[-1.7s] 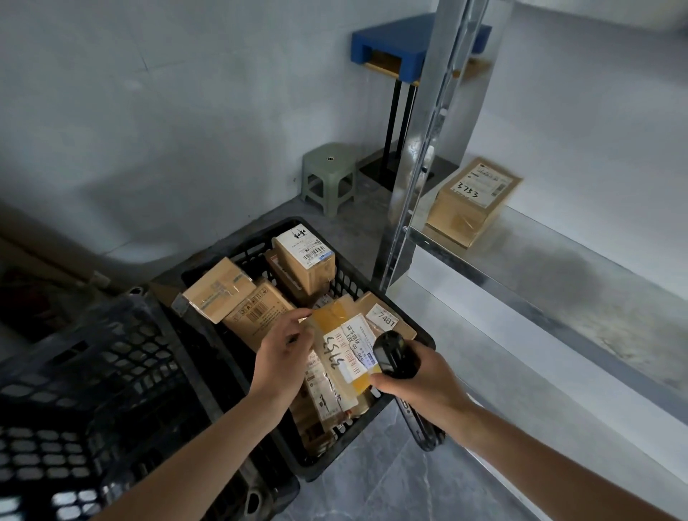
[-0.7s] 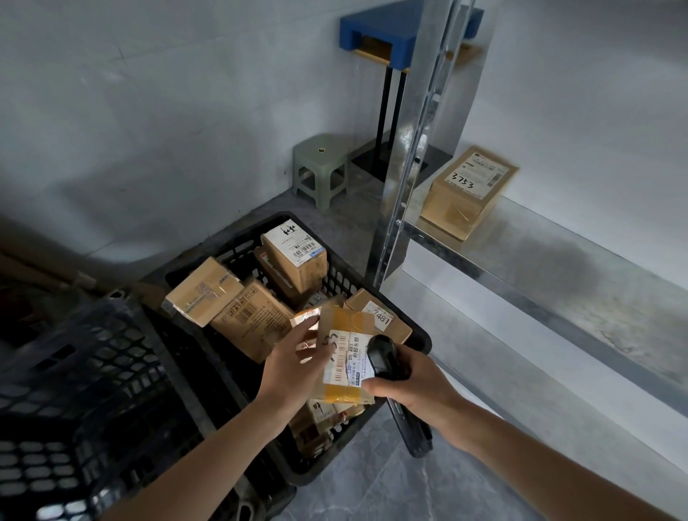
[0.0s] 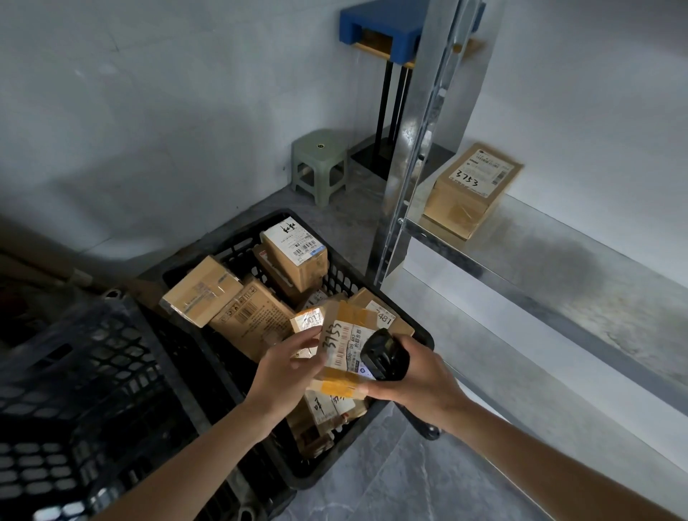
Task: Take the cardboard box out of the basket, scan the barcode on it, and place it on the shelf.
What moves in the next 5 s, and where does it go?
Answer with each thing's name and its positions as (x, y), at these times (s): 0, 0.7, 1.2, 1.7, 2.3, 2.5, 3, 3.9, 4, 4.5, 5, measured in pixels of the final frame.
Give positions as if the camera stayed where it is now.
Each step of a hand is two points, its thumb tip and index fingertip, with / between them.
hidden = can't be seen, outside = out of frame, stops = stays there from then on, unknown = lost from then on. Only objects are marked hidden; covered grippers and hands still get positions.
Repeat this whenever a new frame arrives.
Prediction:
black handheld barcode scanner: (392, 371) (405, 356) (405, 357) (408, 363) (482, 353) (523, 338) (537, 281) (541, 242) (542, 240) (538, 247) (347, 269)
small cardboard box with yellow tape: (344, 349) (327, 343) (324, 339) (337, 338) (439, 316) (480, 303) (505, 259) (511, 231) stops
left hand: (329, 355)/(328, 327) (306, 345)/(304, 316) (302, 347)/(300, 317) (317, 344)/(313, 312) (432, 324)/(424, 297) (477, 321)/(473, 288) (501, 275)/(506, 234) (505, 233)/(491, 223) (507, 230)/(493, 226) (484, 237)/(472, 223) (288, 256)/(283, 251)
right hand: (353, 389)/(372, 350) (375, 387)/(392, 320) (374, 390)/(394, 329) (383, 396)/(399, 314) (456, 370)/(479, 302) (504, 364)/(522, 304) (525, 301)/(539, 256) (521, 252)/(545, 224) (524, 252)/(545, 223) (515, 267)/(540, 218) (324, 294)/(345, 234)

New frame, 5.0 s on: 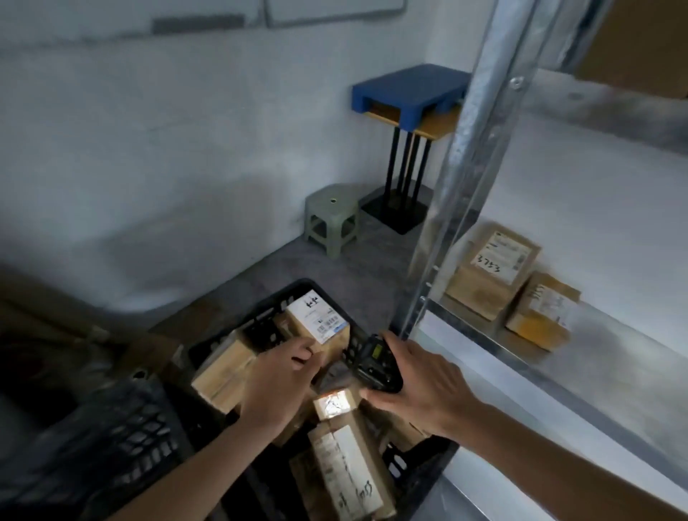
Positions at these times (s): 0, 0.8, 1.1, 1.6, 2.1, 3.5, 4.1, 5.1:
black handheld barcode scanner: (381, 366) (239, 357) (238, 350) (268, 382) (350, 442) outside outside outside
brown cardboard box labelled with a character and 3753: (225, 373) (232, 371) (234, 370) (251, 363) (314, 377) (459, 427) (486, 428) (611, 427)
left hand: (321, 350)/(315, 342) (193, 374)/(185, 369) (195, 372)/(208, 383) (220, 396)/(219, 370) (282, 430)/(276, 397) (467, 508)/(459, 454) (503, 514)/(488, 454) outside/(655, 453)
right hand: (359, 395)/(376, 327) (231, 389)/(236, 349) (227, 383)/(234, 353) (256, 413)/(252, 385) (322, 479)/(324, 438) outside/(640, 496) outside outside

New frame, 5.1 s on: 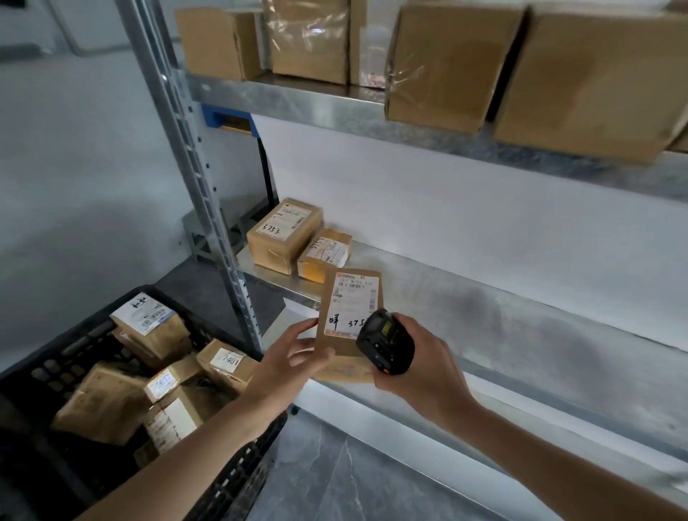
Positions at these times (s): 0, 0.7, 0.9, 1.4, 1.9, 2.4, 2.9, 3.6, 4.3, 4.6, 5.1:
black handheld barcode scanner: (388, 345) (383, 292) (381, 279) (384, 275) (317, 305) (182, 364) (152, 333) (162, 304) (158, 300) (150, 309) (161, 307)
brown cardboard box labelled with a character and 3753: (348, 322) (361, 280) (362, 269) stops
cardboard box with white and blue label: (151, 324) (151, 324) (151, 324) (151, 324) (151, 324) (151, 324) (151, 324) (144, 320) (138, 308) (121, 302) (119, 327)
left hand: (336, 347)/(322, 319) (341, 289)/(335, 270) (340, 279)/(335, 261) (340, 264)/(331, 252) (266, 298)/(260, 285) (99, 384)/(88, 371) (79, 355)/(70, 348) (128, 324)/(127, 321) (116, 317)/(111, 310) (99, 317)/(86, 296) (64, 337)/(72, 334)
right hand: (373, 376)/(379, 326) (367, 310)/(381, 279) (368, 298)/(381, 269) (369, 293)/(383, 263) (300, 331)/(313, 276) (163, 396)/(181, 349) (135, 361)/(147, 330) (157, 325)/(156, 307) (145, 320)/(144, 302) (127, 320)/(131, 303) (130, 318)/(138, 299)

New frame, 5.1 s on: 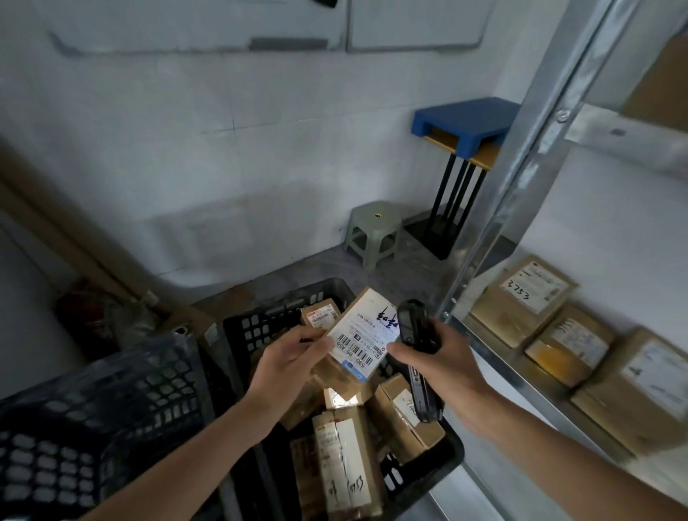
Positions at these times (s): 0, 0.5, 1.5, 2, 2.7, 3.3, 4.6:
black handheld barcode scanner: (420, 352) (458, 405) (509, 478) outside outside outside outside
cardboard box with white and blue label: (358, 343) (382, 368) (417, 401) (456, 472) outside outside outside
left hand: (330, 342)/(332, 340) (373, 375)/(341, 370) (402, 408)/(388, 381) (448, 480)/(437, 448) outside outside outside
right hand: (389, 350)/(396, 330) (424, 404)/(433, 374) (471, 492)/(478, 448) outside outside outside outside

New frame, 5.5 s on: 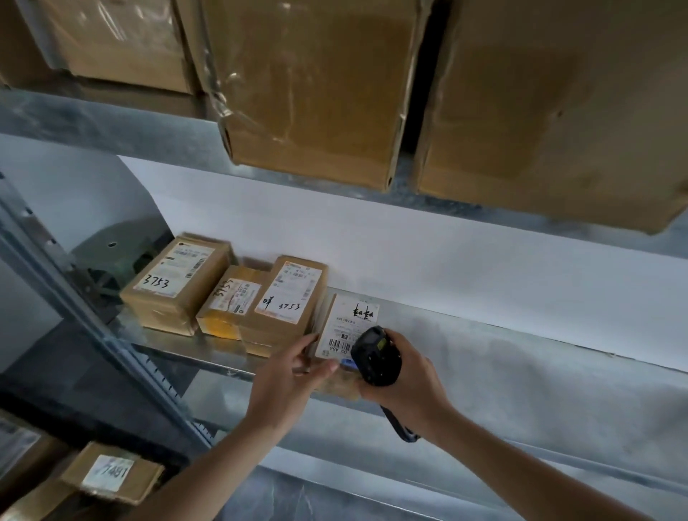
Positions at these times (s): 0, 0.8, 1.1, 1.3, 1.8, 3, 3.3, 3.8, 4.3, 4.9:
black handheld barcode scanner: (380, 363) (383, 328) (387, 346) (300, 371) outside (121, 456) (130, 457) (137, 463) (102, 495) outside
cardboard box with white and blue label: (344, 338) (345, 312) stops
DOLL cardboard box with 7481 sticker: (111, 478) (111, 478) (111, 478) (111, 478) (111, 478) (111, 478) (102, 483) (110, 479) (64, 512) outside
left hand: (340, 364)/(328, 339) (351, 319)/(327, 300) (294, 338)/(278, 319) (207, 376)/(190, 350) outside outside/(18, 520) (86, 507)/(70, 495) (82, 509)/(78, 482) outside/(26, 507) outside
right hand: (358, 389)/(368, 333) (367, 347)/(373, 301) (363, 373)/(371, 315) (274, 412)/(281, 344) outside (104, 499)/(114, 455) (114, 497)/(126, 457) (119, 491)/(115, 469) outside/(59, 504) outside

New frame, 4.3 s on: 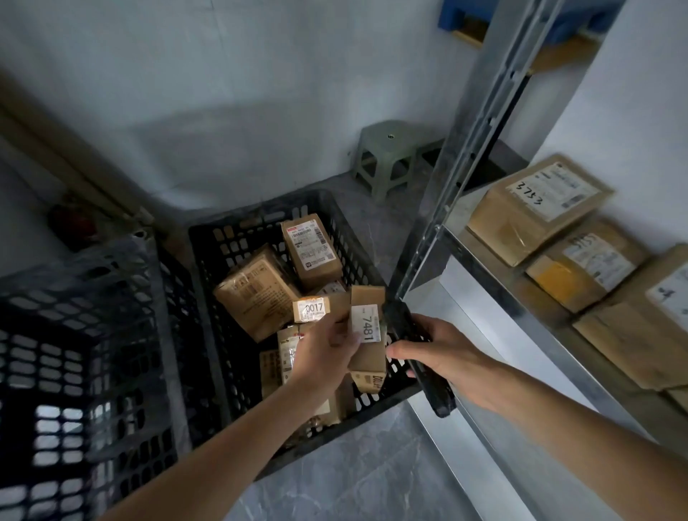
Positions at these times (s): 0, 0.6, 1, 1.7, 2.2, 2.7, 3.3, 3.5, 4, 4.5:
black handheld barcode scanner: (414, 352) (360, 394) (335, 454) (382, 519) outside outside (407, 500) (415, 506) outside outside
DOLL cardboard box with 7481 sticker: (368, 335) (303, 362) (278, 393) (316, 422) (339, 435) (329, 433) (331, 429) (334, 428) (379, 443) (433, 457)
left hand: (358, 331)/(355, 313) (269, 345)/(275, 336) (223, 399)/(244, 372) (255, 495)/(279, 429) (307, 501)/(305, 451) (294, 504)/(289, 436) (265, 465)/(271, 429) (285, 472)/(281, 418) (328, 461)/(328, 418) (386, 485)/(384, 412)
right hand: (384, 351)/(382, 331) (315, 385)/(319, 349) (291, 439)/(286, 407) (322, 514)/(351, 438) outside/(371, 442) outside/(380, 439) (345, 496)/(384, 436) (353, 495)/(391, 436) outside/(453, 466) outside

